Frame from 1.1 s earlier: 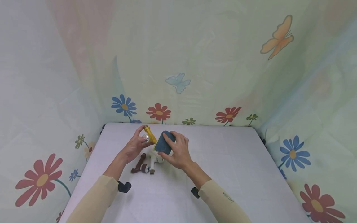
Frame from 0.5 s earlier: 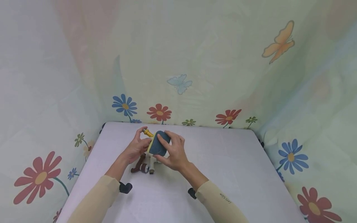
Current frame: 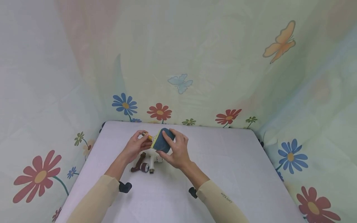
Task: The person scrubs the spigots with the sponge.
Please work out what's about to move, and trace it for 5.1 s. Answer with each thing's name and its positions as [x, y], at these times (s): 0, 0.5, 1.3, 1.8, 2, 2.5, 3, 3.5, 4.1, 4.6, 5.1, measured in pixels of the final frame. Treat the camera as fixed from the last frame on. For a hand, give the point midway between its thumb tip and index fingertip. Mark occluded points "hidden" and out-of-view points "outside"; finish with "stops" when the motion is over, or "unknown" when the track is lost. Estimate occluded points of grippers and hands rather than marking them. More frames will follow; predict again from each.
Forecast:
yellow spigot with chrome knob: [150, 138] [148, 137] [150, 138] [150, 138] [150, 138] [151, 138] [152, 138] [154, 140] [161, 151] [167, 160] [169, 164]
blue and yellow sponge: [162, 141] [160, 142] [165, 138] [166, 138] [166, 138] [167, 138] [167, 138] [169, 139] [180, 139] [184, 145] [186, 150]
left hand: [156, 134] [158, 136] [159, 136] [159, 136] [159, 137] [160, 136] [161, 138] [162, 139] [167, 146] [174, 153] [177, 155]
right hand: [168, 142] [165, 144] [170, 137] [171, 138] [171, 138] [172, 137] [173, 137] [174, 137] [187, 137] [190, 144] [195, 149]

